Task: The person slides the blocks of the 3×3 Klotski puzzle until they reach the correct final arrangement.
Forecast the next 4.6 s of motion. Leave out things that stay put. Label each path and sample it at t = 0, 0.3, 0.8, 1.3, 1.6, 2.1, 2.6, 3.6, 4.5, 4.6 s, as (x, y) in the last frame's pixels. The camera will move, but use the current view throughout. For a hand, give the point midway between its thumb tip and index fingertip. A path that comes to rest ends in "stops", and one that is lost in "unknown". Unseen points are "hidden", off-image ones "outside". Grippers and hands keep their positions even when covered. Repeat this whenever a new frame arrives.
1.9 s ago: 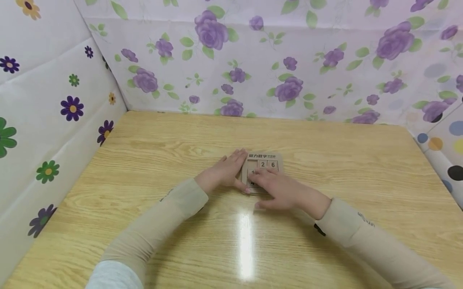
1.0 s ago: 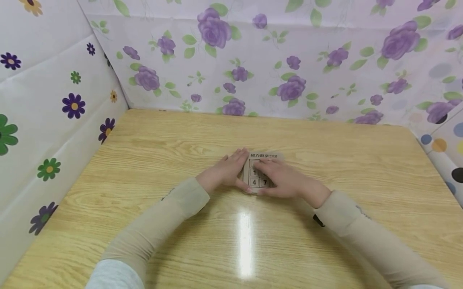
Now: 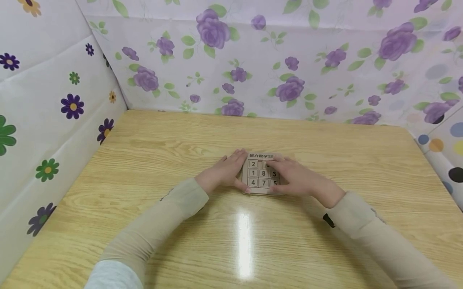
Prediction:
wooden number 2 tile: (253, 164) (253, 164) (253, 164) (253, 164) (253, 164) (253, 164) (253, 164) (253, 164) (263, 164) (263, 164)
wooden number 6 tile: (267, 164) (264, 164) (263, 164) (263, 164) (263, 164) (263, 164) (263, 164) (264, 173) stops
wooden number 8 tile: (263, 173) (263, 173) (263, 173) (263, 173) (264, 173) (273, 173) stops
right hand: (264, 174) (261, 174) (271, 180) (268, 176) (261, 185) (268, 186) (264, 178) (259, 180) (260, 176) (260, 177)

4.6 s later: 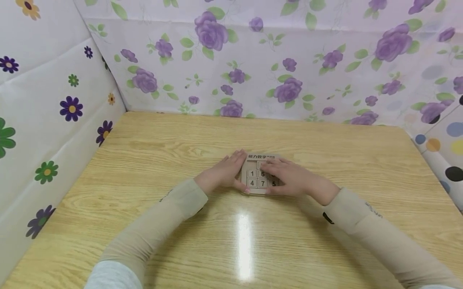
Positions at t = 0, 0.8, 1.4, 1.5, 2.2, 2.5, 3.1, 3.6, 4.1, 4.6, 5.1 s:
wooden number 4 tile: (252, 183) (252, 183) (252, 183) (252, 183) (252, 174) stops
wooden number 7 tile: (263, 183) (263, 183) (263, 183) (263, 183) (263, 183) (263, 183) (263, 183) (252, 183) stops
right hand: (259, 177) (251, 183) (253, 184) (254, 189) (253, 186) (254, 187) (264, 196) (254, 197) (263, 195) (274, 194) (267, 196)

